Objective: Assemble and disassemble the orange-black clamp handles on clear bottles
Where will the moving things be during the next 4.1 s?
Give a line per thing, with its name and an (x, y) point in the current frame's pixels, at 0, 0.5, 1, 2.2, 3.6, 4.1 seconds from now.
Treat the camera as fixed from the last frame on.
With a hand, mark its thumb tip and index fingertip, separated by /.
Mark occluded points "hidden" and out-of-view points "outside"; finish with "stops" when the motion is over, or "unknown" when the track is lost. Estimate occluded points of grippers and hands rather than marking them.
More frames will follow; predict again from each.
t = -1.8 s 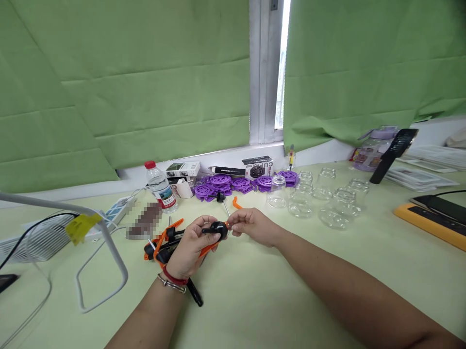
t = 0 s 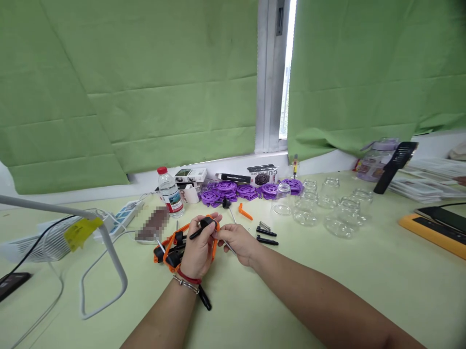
black pump head with metal tube: (207, 225) (188, 225) (192, 224) (218, 207) stops
orange lever: (216, 238) (247, 203) (249, 211) stops
left hand: (214, 222)/(207, 221) (193, 216)/(190, 217) (197, 218)/(194, 218) (224, 243)/(224, 238) (240, 245)/(220, 219) (239, 240)/(222, 224)
right hand: (215, 236)/(220, 238) (248, 210)/(250, 208) (214, 232)/(218, 243) (218, 241)/(219, 245) (248, 254)/(247, 271) (250, 256)/(258, 273)

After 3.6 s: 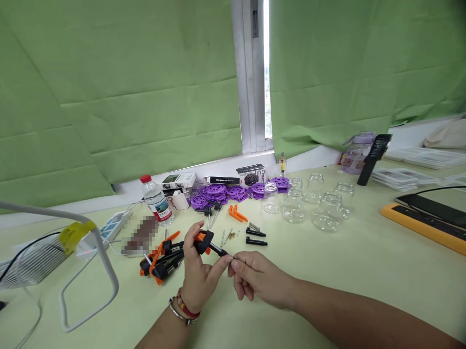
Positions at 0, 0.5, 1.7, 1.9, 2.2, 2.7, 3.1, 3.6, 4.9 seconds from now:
black pump head with metal tube: (204, 241) (206, 239) (217, 242) (217, 242) (219, 241) (221, 240) (220, 239) (220, 239) (193, 232)
black plastic nozzle sleeve: (224, 254) (232, 257) (227, 253) (227, 253) (229, 253) (230, 252) (230, 250) (231, 250) (211, 246)
left hand: (225, 251)/(202, 227) (225, 246)/(207, 231) (225, 255)/(217, 229) (226, 254)/(217, 230) (234, 258)/(221, 234) (234, 257)/(222, 237) (233, 257)/(221, 237) (234, 255)/(222, 238) (223, 249)/(197, 226)
right hand: (232, 261)/(233, 278) (234, 262)/(244, 279) (228, 254)/(233, 268) (229, 253)/(234, 267) (233, 252)/(234, 261) (236, 256)/(229, 247) (234, 257)/(229, 246) (235, 257)/(229, 251) (249, 276)/(227, 268)

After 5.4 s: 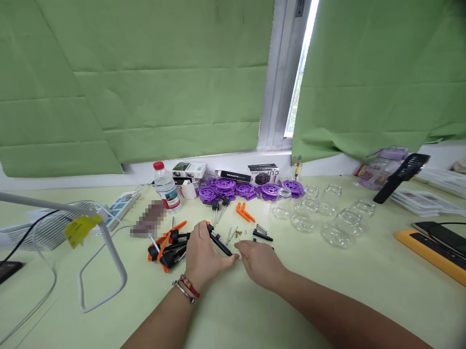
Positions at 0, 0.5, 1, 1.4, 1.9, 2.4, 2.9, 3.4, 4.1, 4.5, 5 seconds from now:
black pump head with metal tube: (208, 229) (218, 239) (215, 253) (205, 250) stops
black plastic nozzle sleeve: (224, 248) (238, 257) (253, 264) (257, 259) (262, 253) (260, 253) (261, 252) stops
small metal spring: hidden hidden hidden hidden (242, 252) (242, 252) (244, 253) (266, 228) (263, 227) (261, 225) (260, 223)
left hand: (234, 253)/(212, 223) (233, 254)/(220, 227) (223, 252)/(216, 250) (241, 260)/(241, 269) (231, 253)/(232, 262) (231, 252)/(232, 263) (236, 253)/(239, 258) (237, 251)/(240, 245) (238, 253)/(241, 248) stops
right hand: (245, 255)/(237, 255) (244, 263)/(247, 272) (256, 265)/(257, 268) (260, 260)/(261, 264) (270, 258)/(272, 261) (266, 251)/(270, 261) (250, 256)/(248, 260) (272, 227)/(267, 229) (266, 231)/(265, 230) (261, 227)/(264, 225) (257, 225)/(256, 218)

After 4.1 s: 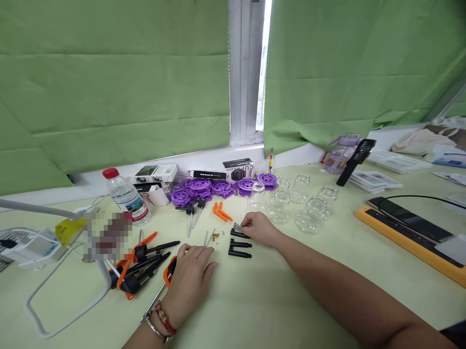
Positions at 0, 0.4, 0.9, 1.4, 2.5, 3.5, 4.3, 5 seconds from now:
black pump head with metal tube: (173, 266) (173, 266) (173, 266) (173, 266) (171, 268) (193, 269) (189, 258) (166, 243)
orange lever: (166, 275) (166, 275) (166, 275) (166, 275) (166, 273) hidden (179, 277) (164, 257)
left hand: (213, 262)/(216, 255) (212, 263)/(216, 255) (211, 263)/(216, 256) (211, 264)/(217, 257) (208, 260)/(212, 251) (190, 279)/(199, 261) (188, 258)/(197, 246) (167, 243)/(169, 235)
right hand: (243, 231)/(242, 229) (238, 227)/(241, 224) (234, 225)/(232, 218) (233, 225)/(235, 218) (240, 220)/(239, 218) (212, 268)/(200, 268) (209, 255)/(206, 260) (204, 250)/(205, 254)

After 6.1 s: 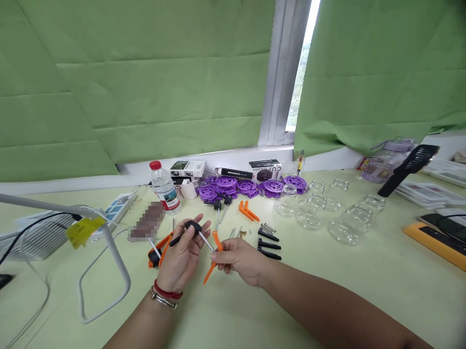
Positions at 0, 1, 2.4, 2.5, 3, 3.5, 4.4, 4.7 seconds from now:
black pump head with metal tube: (192, 228) (193, 225) (221, 203) stops
orange lever: (217, 253) hidden (239, 211) stops
orange-black clamp handle: hidden hidden (180, 236) (183, 229) (201, 244) (205, 243) (221, 240) (222, 243)
left hand: (193, 227)/(193, 223) (194, 226)/(195, 221) (237, 281)/(224, 285) (235, 271)/(225, 275) (197, 233)/(196, 226) (229, 262)/(203, 231) (239, 275)/(219, 232) (236, 271)/(222, 237)
right hand: (211, 256)/(218, 259) (229, 211)/(231, 217) (204, 231)/(203, 232) (207, 226)/(206, 228) (228, 252)/(224, 250) (236, 257)/(239, 274) (232, 260)/(240, 283) (232, 259)/(239, 281)

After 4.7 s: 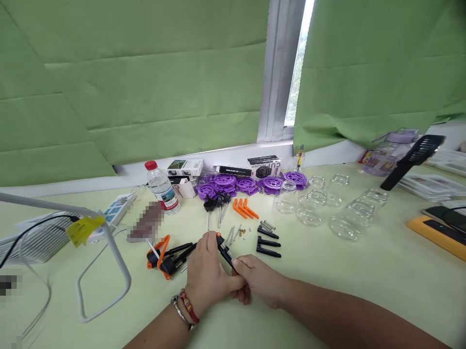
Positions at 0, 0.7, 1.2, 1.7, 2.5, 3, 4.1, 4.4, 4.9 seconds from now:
left hand: (234, 270)/(220, 236) (240, 269)/(224, 245) (238, 268)/(224, 244) (240, 267)/(223, 244) (239, 269)/(212, 225) (240, 271)/(221, 230) stops
right hand: (230, 258)/(237, 280) (240, 257)/(237, 263) (243, 265)/(232, 268) (244, 262)/(233, 265) (277, 260)/(273, 264) (273, 274)/(261, 264) (260, 241)/(252, 239) (265, 257)/(262, 222) (267, 248)/(267, 218)

